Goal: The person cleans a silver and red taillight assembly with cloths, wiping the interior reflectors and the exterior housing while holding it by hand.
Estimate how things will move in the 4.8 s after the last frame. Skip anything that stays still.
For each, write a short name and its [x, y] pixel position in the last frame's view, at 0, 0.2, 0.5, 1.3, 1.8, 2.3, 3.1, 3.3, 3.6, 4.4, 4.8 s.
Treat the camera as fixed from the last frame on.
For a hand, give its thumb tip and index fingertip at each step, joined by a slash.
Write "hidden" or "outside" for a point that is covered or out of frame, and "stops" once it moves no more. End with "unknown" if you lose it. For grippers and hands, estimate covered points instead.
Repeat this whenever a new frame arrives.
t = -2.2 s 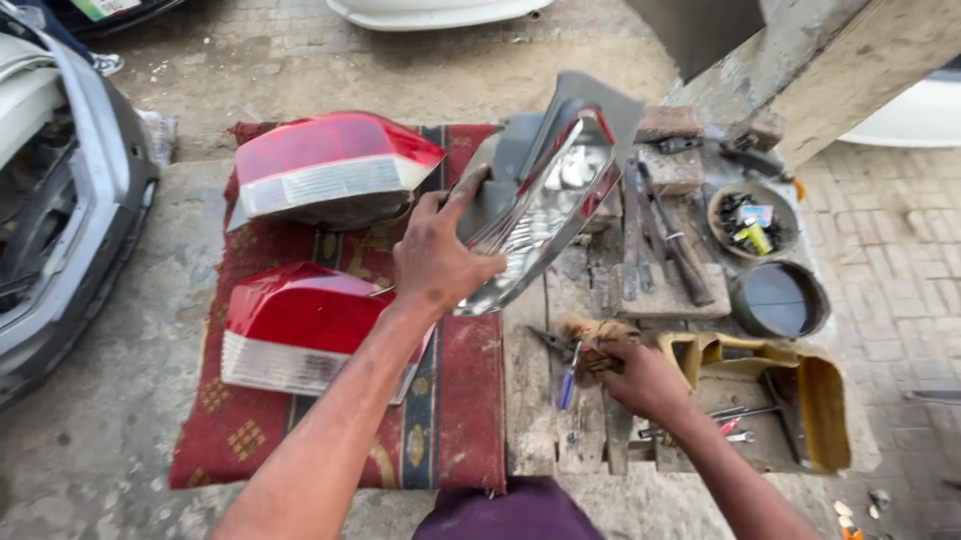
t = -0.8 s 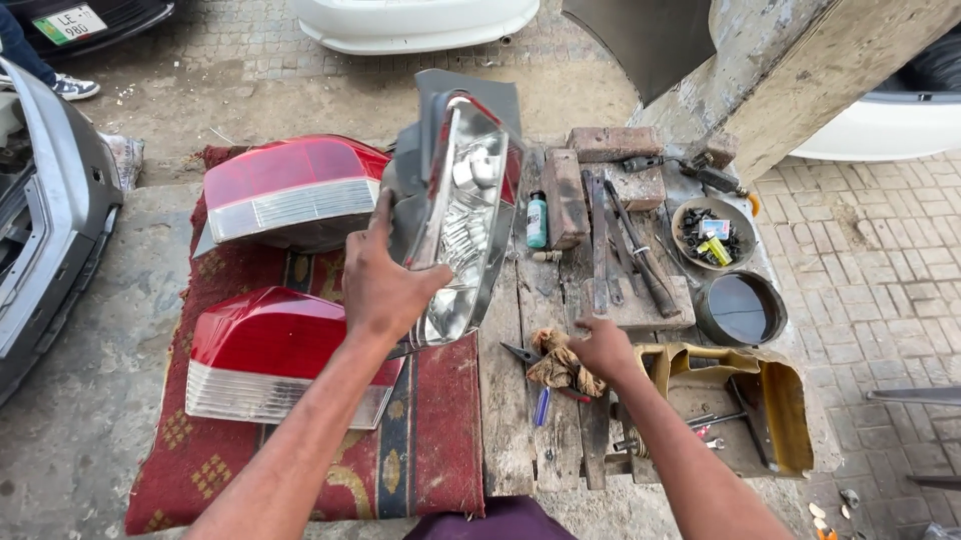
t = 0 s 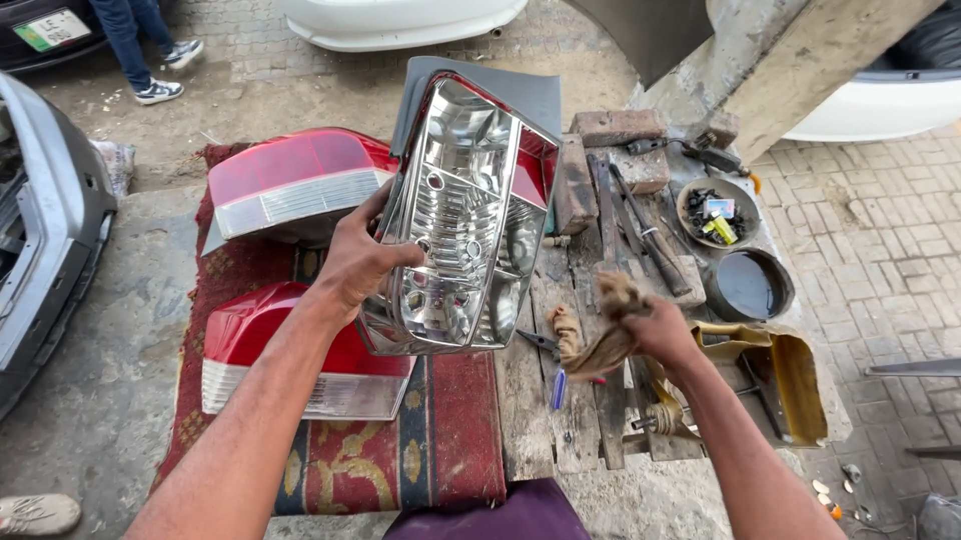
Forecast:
silver and red taillight assembly: [468, 213] [473, 208] [460, 206] [461, 221] [507, 260] [509, 300] [511, 303] [508, 297] [523, 289] [526, 306] [526, 306]
brown rag: [605, 327] [606, 321] [594, 315] [575, 348] [575, 371] stops
white cloth with blue stripes: hidden hidden hidden hidden hidden hidden [301, 487] [356, 341] [463, 213] [501, 252] [444, 240]
left hand: [427, 260]/[404, 176] [433, 251]/[421, 190] [417, 243]/[407, 213] [434, 260]/[406, 198] [464, 285]/[455, 241] [388, 247]/[387, 252] [276, 503]/[280, 496] [371, 291]/[366, 273] [432, 155]/[419, 144] [458, 268]/[462, 257] [408, 265]/[411, 232]
right hand: [617, 322]/[617, 321] [629, 320]/[615, 314] [625, 332]/[600, 319] [574, 351]/[578, 344] [540, 289]/[558, 294] [564, 310]/[568, 320] [557, 303]/[570, 308] [544, 303]/[562, 303] [523, 303]/[551, 298] [580, 222]/[568, 224] [499, 256]/[488, 271]

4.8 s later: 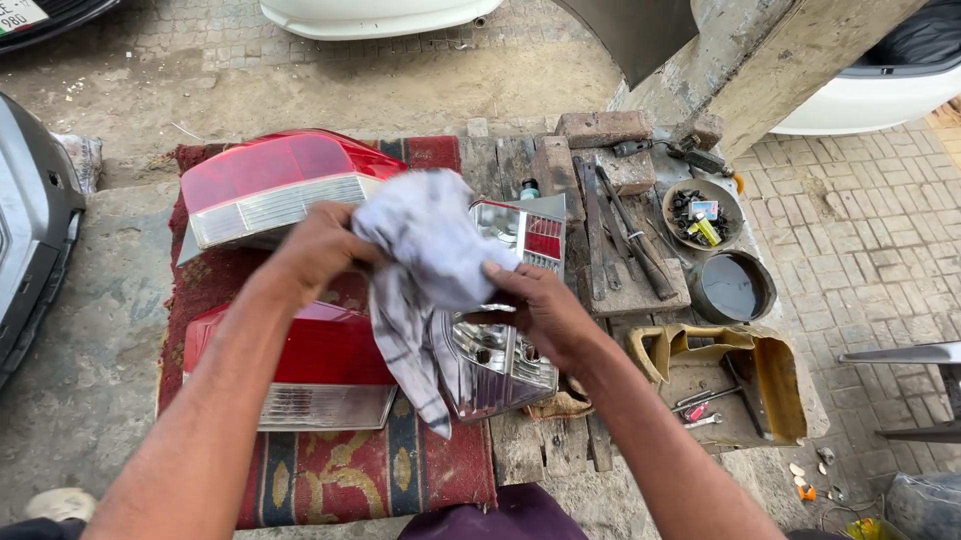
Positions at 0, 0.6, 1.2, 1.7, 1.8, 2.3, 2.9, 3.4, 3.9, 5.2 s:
silver and red taillight assembly: [503, 322] [503, 301] [498, 223] [468, 218] [456, 223] [428, 243] [423, 226] [429, 240] [458, 241] [527, 271]
brown rag: [562, 403] [562, 403] [562, 403] [562, 403] [562, 403] [544, 382] [527, 378] [571, 373] [575, 375] [532, 243]
white cloth with blue stripes: [425, 262] [377, 302] [364, 374] stops
left hand: [390, 277]/[392, 242] [390, 279]/[373, 242] [443, 217]/[419, 196] [425, 208]/[404, 199] [421, 213]/[392, 203] [395, 235]/[351, 199] [383, 230]/[349, 216] [408, 237]/[367, 207] [425, 244]/[395, 205] [485, 295]/[463, 204]
right hand: [483, 268]/[473, 281] [544, 329]/[555, 302] [585, 296]/[570, 255] [543, 263]/[535, 233] [538, 250]/[529, 234] [560, 338]/[556, 329] [552, 370]/[554, 350] [624, 322]/[614, 317] [597, 320]/[584, 305] [482, 330]/[481, 266]

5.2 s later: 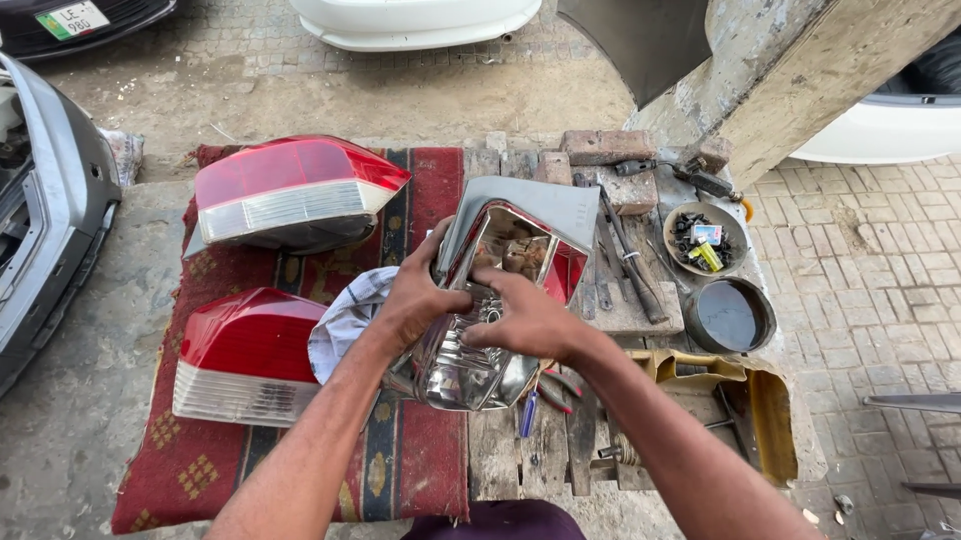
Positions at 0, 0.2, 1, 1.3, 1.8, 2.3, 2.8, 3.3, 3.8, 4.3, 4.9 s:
silver and red taillight assembly: [503, 285] [499, 288] [485, 255] [486, 254] [480, 223] [483, 344] [434, 292] [427, 322] [428, 303] [435, 307] [440, 286]
brown rag: [518, 258] [506, 269] [562, 367] [562, 351] [527, 373] [548, 317] [568, 266] [636, 299] [572, 325] [560, 369] [577, 306]
left hand: [474, 307]/[461, 216] [476, 304]/[465, 209] [457, 277]/[425, 172] [451, 284]/[417, 169] [419, 251]/[417, 212] [490, 355]/[518, 252] [380, 294]/[403, 212] [348, 322]/[401, 244] [377, 319]/[398, 233] [382, 323]/[402, 240] [397, 301]/[406, 219]
right hand: [466, 341]/[475, 278] [489, 331]/[497, 296] [582, 313]/[577, 306] [582, 311]/[581, 283] [587, 292]/[596, 245] [581, 313]/[542, 250] [606, 286]/[609, 265] [679, 259]/[687, 243] [607, 349]/[610, 352] [556, 352]/[570, 348] [606, 261]/[608, 276]

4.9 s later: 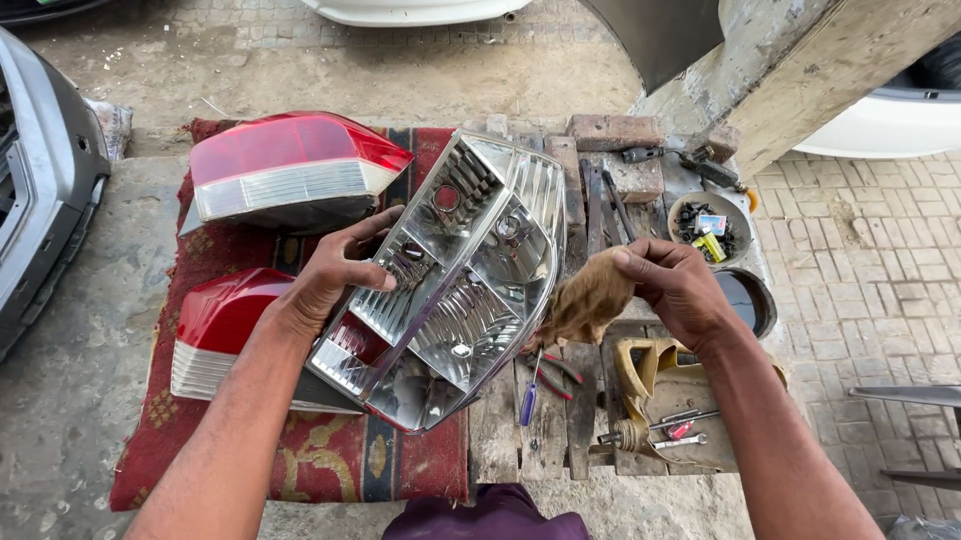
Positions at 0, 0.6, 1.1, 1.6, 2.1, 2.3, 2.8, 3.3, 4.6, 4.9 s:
silver and red taillight assembly: [447, 278] [464, 232] [467, 209] [472, 206] [465, 195] [476, 201] [468, 193] [460, 187] [457, 216] [463, 220]
brown rag: [586, 300] [518, 292] [461, 318] [469, 319] [511, 359] [507, 311] [501, 319] [498, 329] [513, 285] [516, 296]
left hand: [403, 292]/[413, 206] [432, 240]/[402, 179] [441, 226]/[394, 171] [447, 229]/[403, 172] [442, 223]/[388, 149] [446, 235]/[402, 157] [437, 229]/[386, 149] [427, 216]/[377, 143] [452, 196]/[394, 157] [455, 210]/[392, 156]
right hand: [617, 254]/[619, 270] [514, 289]/[519, 262] [457, 362]/[444, 310] [451, 376]/[440, 297] [528, 345]/[514, 313] [495, 391]/[471, 313] [491, 390]/[488, 317] [490, 357]/[472, 335] [518, 347]/[491, 311] [522, 367]/[483, 313]

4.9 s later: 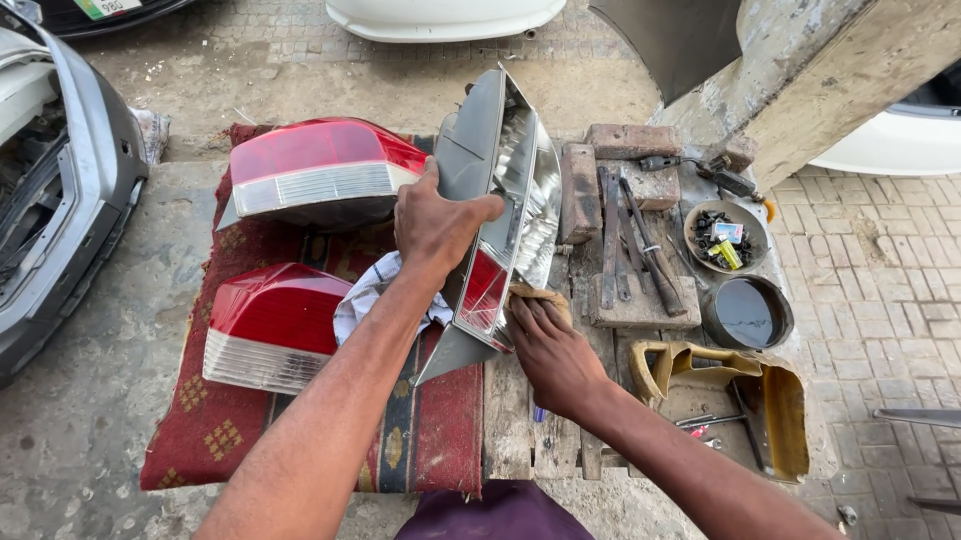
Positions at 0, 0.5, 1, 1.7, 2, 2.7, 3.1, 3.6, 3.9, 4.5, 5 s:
silver and red taillight assembly: [495, 222] [484, 220] [504, 229] [500, 242] [492, 236] [463, 206] [475, 197] [491, 198] [485, 198] [486, 218] [513, 230]
brown rag: [541, 300] [526, 302] [520, 305] [518, 313] [511, 317] [575, 390] [595, 356] [570, 321] [536, 320] [599, 355] [637, 260]
left hand: [490, 212]/[430, 162] [479, 207]/[421, 158] [507, 229]/[454, 166] [492, 220]/[466, 178] [478, 217]/[437, 170] [450, 199]/[403, 150] [425, 212]/[400, 142] [457, 235]/[420, 162] [445, 231]/[413, 165] [442, 256]/[423, 181] [410, 172]/[435, 168]
right hand: [546, 370]/[508, 315] [524, 363]/[489, 327] [506, 377]/[483, 305] [517, 376]/[479, 326] [522, 365]/[495, 332] [597, 395]/[570, 372] [614, 331]/[597, 312] [498, 364]/[504, 290] [509, 376]/[504, 299] [633, 309]/[623, 311] [592, 278]/[618, 260]

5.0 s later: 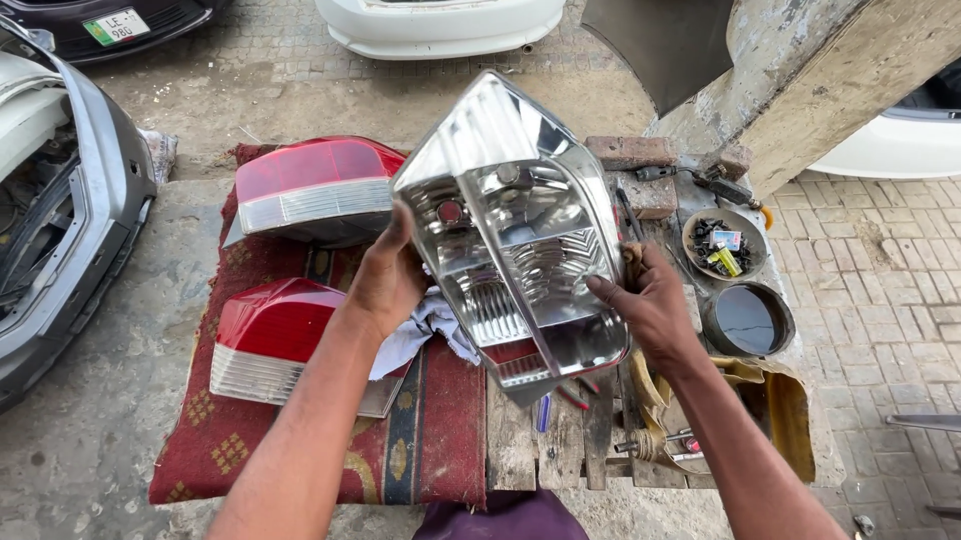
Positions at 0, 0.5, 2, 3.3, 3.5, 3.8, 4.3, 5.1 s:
silver and red taillight assembly: [510, 240] [483, 238] [509, 249] [515, 266] [507, 263] [513, 264] [509, 263] [460, 264]
brown rag: [634, 267] [633, 271] [465, 276] [499, 364] [487, 365] [483, 294] [465, 312] [450, 332]
left hand: [409, 186]/[435, 182] [419, 174]/[403, 188] [448, 217]/[432, 229] [440, 234]/[459, 237] [442, 235]/[449, 240] [441, 228]/[449, 235] [434, 236]/[444, 252] [357, 224]/[385, 223]
right hand: [590, 286]/[615, 268] [671, 237]/[672, 246] [477, 327]/[473, 283] [448, 358]/[443, 266] [442, 362]/[442, 268] [462, 349]/[457, 264] [453, 337]/[447, 283] [607, 262]/[593, 254]

